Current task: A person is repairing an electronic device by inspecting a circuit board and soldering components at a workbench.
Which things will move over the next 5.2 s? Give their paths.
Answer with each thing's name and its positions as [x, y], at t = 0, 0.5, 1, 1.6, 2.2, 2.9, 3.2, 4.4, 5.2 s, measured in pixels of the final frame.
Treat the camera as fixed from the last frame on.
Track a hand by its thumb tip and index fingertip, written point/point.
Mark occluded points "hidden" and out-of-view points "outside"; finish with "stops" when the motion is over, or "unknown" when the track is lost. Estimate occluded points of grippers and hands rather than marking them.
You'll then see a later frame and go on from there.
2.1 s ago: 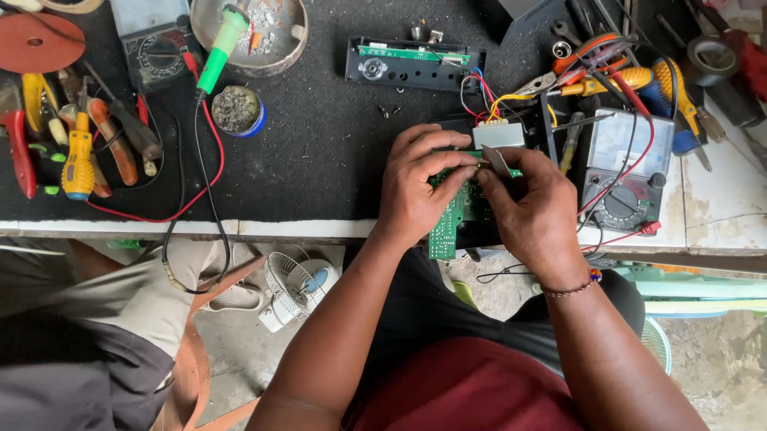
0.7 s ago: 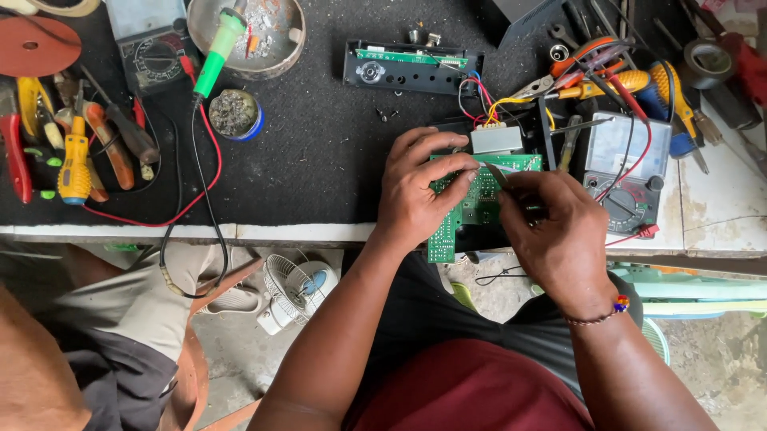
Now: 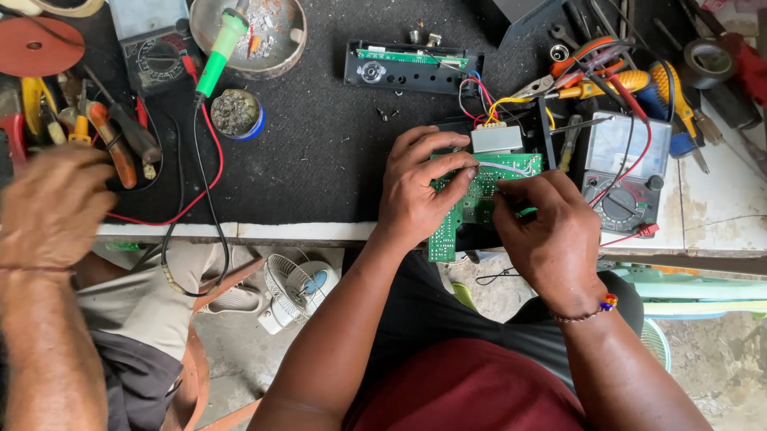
green circuit board: [477, 196] [477, 197] [476, 197] [476, 197] [481, 197] [478, 197] [476, 196] [467, 198] [461, 198]
steel cutter blade: hidden hidden hidden hidden hidden [498, 195] [495, 198] [476, 203] [480, 185]
right hand: [498, 194]/[502, 183] [496, 193]/[500, 188] [495, 190]/[498, 187] [494, 186]/[497, 185] [516, 173]/[518, 173] [498, 187]/[513, 147] [501, 183]/[503, 157] [480, 186]/[489, 163] [488, 171]/[497, 142]

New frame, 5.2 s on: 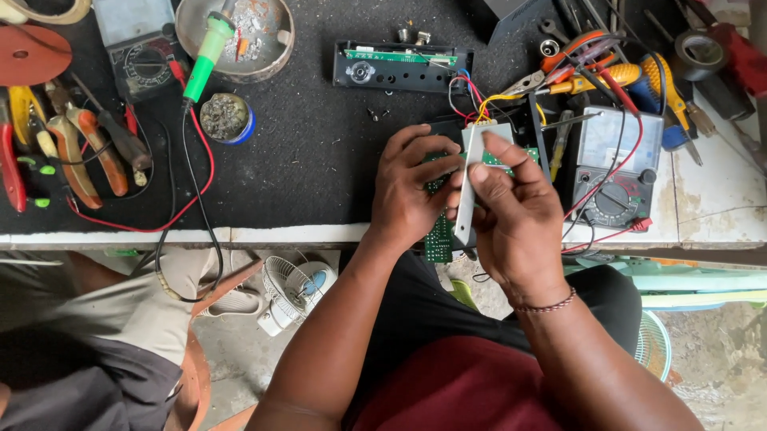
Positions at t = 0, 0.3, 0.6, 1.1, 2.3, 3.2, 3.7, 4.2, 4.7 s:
green circuit board: [451, 199] [469, 195] [466, 196] [463, 196] [461, 197] [464, 201] [453, 208] [451, 207] [478, 197]
steel cutter blade: [469, 186] [497, 185] [488, 187] [480, 187] [468, 172] [479, 147] [463, 152] [461, 156] [744, 92]
right hand: [475, 171]/[485, 142] [505, 176]/[514, 145] [489, 183]/[491, 152] [481, 180]/[480, 151] [480, 183]/[473, 156] [466, 173]/[469, 139] [467, 174]/[467, 136] [467, 179]/[468, 146] [721, 111]/[726, 104]

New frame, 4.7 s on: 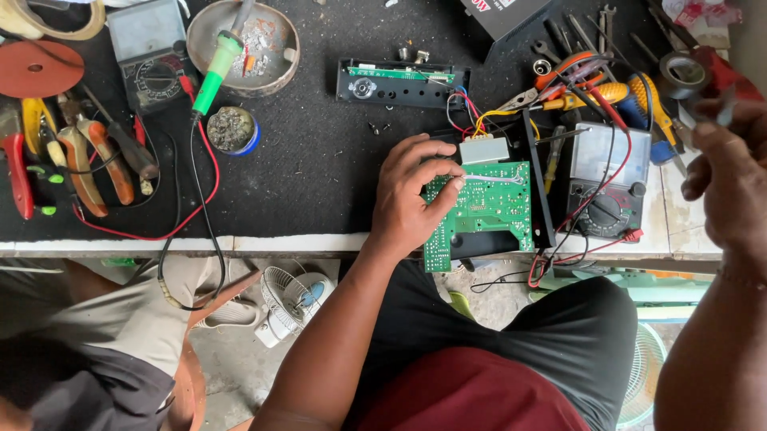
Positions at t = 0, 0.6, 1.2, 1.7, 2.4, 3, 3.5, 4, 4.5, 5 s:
green circuit board: [477, 206] [478, 205] [473, 204] [473, 205] [457, 203] [498, 268] [517, 321] [521, 335] stops
steel cutter blade: [725, 110] [638, 162] stops
left hand: [458, 177]/[459, 173] [459, 180]/[461, 174] [426, 173]/[428, 137] [433, 165]/[440, 149] [411, 160]/[422, 146] [461, 236]/[467, 196] [479, 308]/[484, 262] [503, 322]/[509, 281] [498, 319]/[505, 286] [513, 307]/[504, 286]
right hand: [705, 128]/[710, 121] [646, 154]/[656, 137] [519, 226]/[527, 192] [501, 239]/[519, 188] [526, 221]/[561, 165] [548, 289]/[558, 224] [575, 314]/[623, 271] [538, 321]/[549, 304] [538, 316]/[542, 304] [537, 317]/[540, 306]

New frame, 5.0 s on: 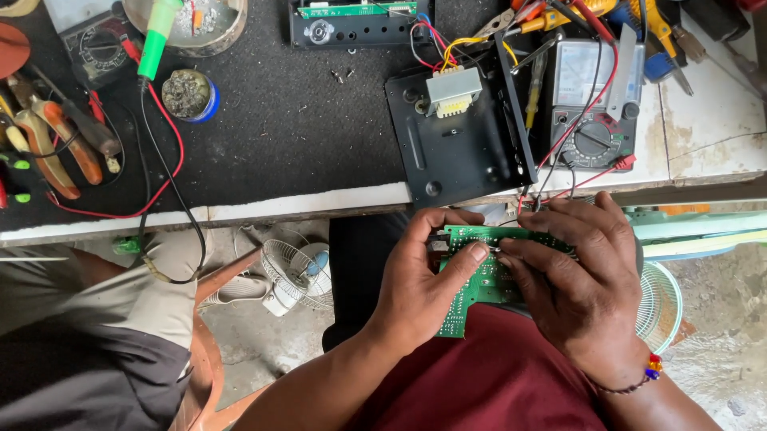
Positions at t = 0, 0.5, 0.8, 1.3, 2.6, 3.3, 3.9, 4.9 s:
green circuit board: [489, 275] [491, 276] [492, 272] [497, 274] [497, 269] [499, 262] [463, 289] [481, 306]
left hand: [480, 247]/[472, 227] [484, 246]/[476, 229] [484, 247]/[476, 225] [491, 250]/[478, 227] [491, 248]/[478, 226] [484, 239]/[473, 220] [455, 251]/[464, 213] [471, 266]/[469, 239]
right hand: [506, 256]/[508, 243] [505, 258]/[508, 245] [504, 251]/[508, 238] [502, 251]/[511, 244] [508, 243]/[512, 236] [517, 252]/[524, 224] [499, 300]/[490, 278] [514, 304]/[516, 282]

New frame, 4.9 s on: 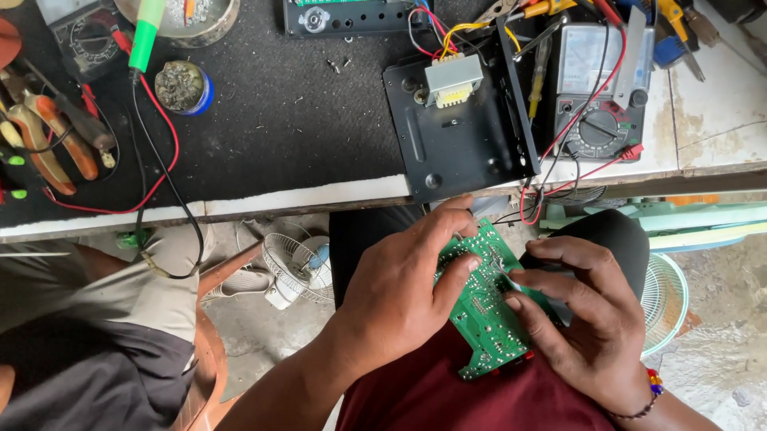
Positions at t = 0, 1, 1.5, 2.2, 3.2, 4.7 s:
green circuit board: [482, 302] [483, 307] [486, 307] [489, 307] [494, 303] [502, 309]
left hand: [471, 261]/[469, 233] [486, 274]/[494, 264] [487, 274]/[496, 268] [494, 272]/[488, 226] [499, 265]/[487, 224] [504, 277]/[491, 228]
right hand: [516, 299]/[518, 276] [512, 305]/[504, 280] [519, 289]/[516, 261] [521, 289]/[507, 262] [526, 288]/[528, 256] [525, 278]/[512, 263]

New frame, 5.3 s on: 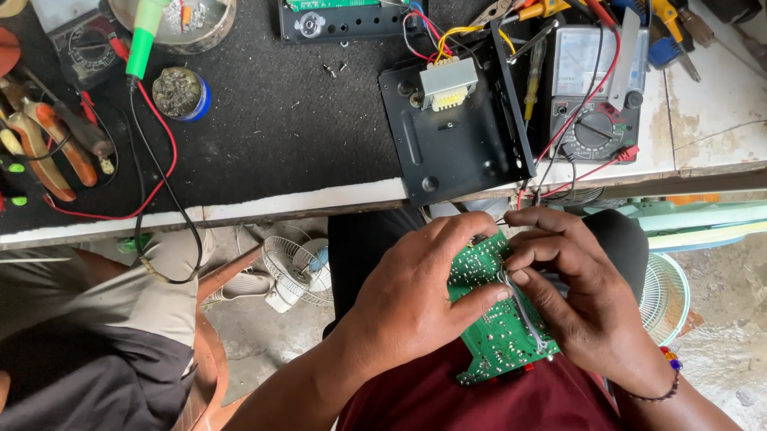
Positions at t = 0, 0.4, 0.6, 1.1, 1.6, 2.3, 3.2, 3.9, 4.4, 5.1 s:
green circuit board: [499, 314] [497, 315] [497, 316] [499, 314] [499, 313] [498, 316] [488, 299] [510, 267] stops
green soldering iron: [147, 20] [147, 20] [147, 20] [147, 20] [147, 20] [147, 20] [147, 20] [154, 4] outside [196, 20]
left hand: [506, 294]/[496, 235] [512, 287]/[492, 273] [510, 290]/[494, 277] [500, 277]/[499, 276] [497, 275]/[497, 273] [497, 277]/[499, 275] [479, 275]/[479, 226] [162, 33]/[131, 17] [167, 38]/[148, 15] [219, 63]/[192, 40]
right hand: [520, 275]/[512, 271] [522, 282]/[512, 281] [522, 283]/[512, 282] [521, 285]/[511, 281] [520, 283]/[516, 269] [518, 277]/[514, 270] [539, 325]/[522, 260] [568, 257]/[533, 226] stops

